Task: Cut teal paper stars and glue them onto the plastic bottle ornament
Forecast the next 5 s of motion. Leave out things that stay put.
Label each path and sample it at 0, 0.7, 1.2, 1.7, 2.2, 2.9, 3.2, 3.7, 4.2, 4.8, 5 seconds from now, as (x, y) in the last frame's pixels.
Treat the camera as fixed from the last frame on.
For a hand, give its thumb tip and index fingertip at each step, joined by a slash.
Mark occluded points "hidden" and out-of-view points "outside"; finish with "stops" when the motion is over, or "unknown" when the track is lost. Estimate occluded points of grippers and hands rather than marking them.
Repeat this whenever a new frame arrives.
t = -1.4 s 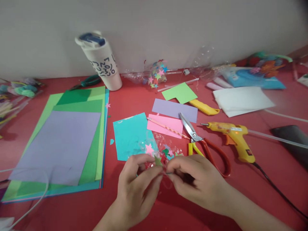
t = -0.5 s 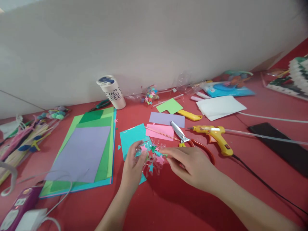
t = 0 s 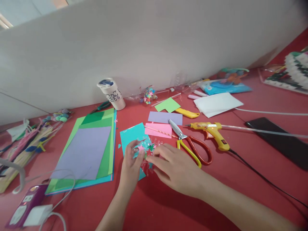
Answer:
clear plastic bottle ornament with paper stars: (146, 152) (148, 149) (151, 145) (142, 112) (150, 108) (149, 110) (150, 111) (152, 111) (152, 111) (151, 113) (148, 112)
left hand: (142, 148)/(138, 142) (139, 151)/(140, 142) (154, 152)/(145, 139) (156, 123)/(149, 116) (162, 119)/(155, 114) (154, 120)/(139, 108) (155, 119)/(141, 106) (155, 121)/(142, 108) (155, 120)/(139, 108) (153, 124)/(129, 112) (153, 120)/(134, 109)
right hand: (157, 165)/(148, 163) (159, 151)/(155, 149) (162, 145)/(159, 141) (170, 118)/(156, 116) (170, 107)/(166, 110) (167, 115)/(163, 120) (171, 121)/(162, 124) (169, 116)/(165, 121) (165, 113)/(164, 121) (167, 111)/(167, 120) (164, 113)/(161, 119)

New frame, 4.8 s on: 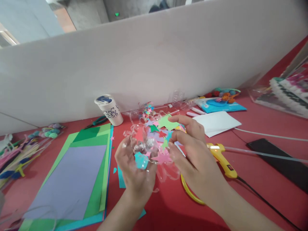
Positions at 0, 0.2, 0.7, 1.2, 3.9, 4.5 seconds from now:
clear plastic bottle ornament with paper stars: (153, 142) (150, 140) (148, 137) (144, 139) (157, 167) (160, 161)
left hand: (155, 153)/(129, 141) (155, 148)/(134, 135) (158, 147)/(138, 133) (158, 147)/(151, 140) (149, 177)/(146, 152) (132, 190)/(131, 183)
right hand: (172, 142)/(173, 154) (168, 144)/(166, 151) (178, 145)/(170, 145) (170, 147)/(158, 143) (167, 172)/(163, 167) (170, 164)/(168, 155)

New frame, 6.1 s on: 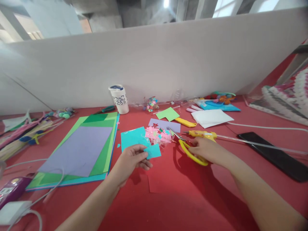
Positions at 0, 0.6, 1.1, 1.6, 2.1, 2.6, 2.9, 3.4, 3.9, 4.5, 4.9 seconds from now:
scissors with yellow and red handles: hidden (167, 153) (172, 166) (171, 167) (170, 164) (169, 144) (176, 147) (176, 160) (176, 169) stops
small teal paper piece: (153, 151) (140, 146) (139, 143) (139, 143) (139, 145) (152, 158) (156, 160) (137, 142) stops
left hand: (150, 152)/(146, 149) (137, 142)/(131, 145) (133, 139)/(127, 145) (140, 145)/(136, 149) (142, 147)/(137, 149) (154, 161)/(149, 164) (159, 167)/(156, 169) (137, 145)/(134, 150) (137, 146)/(136, 150) stops

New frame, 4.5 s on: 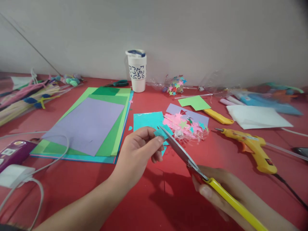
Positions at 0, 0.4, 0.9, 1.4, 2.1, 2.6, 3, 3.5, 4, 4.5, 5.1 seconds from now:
scissors with yellow and red handles: (197, 170) (197, 169) (196, 169) (198, 169) (195, 169) (194, 170) (194, 170) (195, 170) (210, 147) (207, 148) (203, 161)
small teal paper piece: (163, 133) (163, 133) (162, 133) (165, 134) (168, 139) (167, 140) (167, 139) (167, 139) (190, 174) (189, 169) (166, 136)
left hand: (163, 138)/(161, 144) (162, 137)/(160, 145) (163, 136)/(159, 144) (164, 138)/(161, 146) (170, 142)/(161, 154) (169, 142)/(162, 154) (170, 142)/(164, 155) (169, 142)/(164, 154) (189, 176)/(178, 182) (192, 172)/(183, 176) (165, 138)/(159, 141)
right hand: (193, 192)/(200, 198) (195, 191)/(203, 198) (193, 183)/(203, 196) (196, 189)/(204, 194) (198, 189)/(200, 197) (196, 188)/(201, 200) (194, 185)/(202, 199) (196, 186)/(200, 200) (196, 165)/(202, 180) (196, 168)/(203, 178) (207, 182)/(211, 187)

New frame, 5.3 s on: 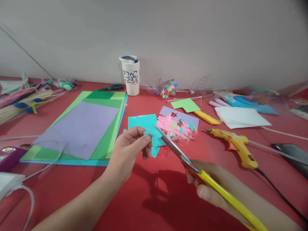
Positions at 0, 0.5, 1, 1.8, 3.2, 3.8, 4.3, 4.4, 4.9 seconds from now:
left hand: (151, 135)/(146, 139) (153, 137)/(148, 141) (154, 138)/(149, 141) (153, 138)/(149, 143) (153, 138)/(147, 143) (154, 136)/(148, 142) (152, 136)/(149, 142) (153, 138)/(150, 145) (155, 141)/(150, 149)
right hand: (195, 187)/(196, 188) (190, 184)/(200, 191) (185, 181)/(196, 194) (184, 182)/(192, 193) (186, 181)/(197, 194) (185, 181)/(195, 191) (186, 178)/(199, 187) (186, 180)/(199, 187) (187, 182)/(195, 193)

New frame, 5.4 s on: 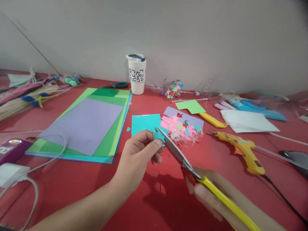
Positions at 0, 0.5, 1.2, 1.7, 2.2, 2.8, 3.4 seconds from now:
scissors with yellow and red handles: (190, 169) (189, 169) (199, 150) (196, 151) (207, 150) (205, 150) (204, 150)
small teal paper piece: (160, 138) (160, 138) (185, 177) (185, 172) (174, 156) stops
left hand: (161, 141)/(155, 148) (161, 140)/(154, 147) (182, 180)/(177, 182) (187, 177)/(180, 180) (177, 159)/(170, 163) stops
right hand: (193, 182)/(200, 197) (189, 182)/(201, 197) (189, 169)/(197, 183) (183, 174)/(196, 181) (197, 171)/(212, 193) (194, 178)/(199, 184) (189, 171)/(194, 176)

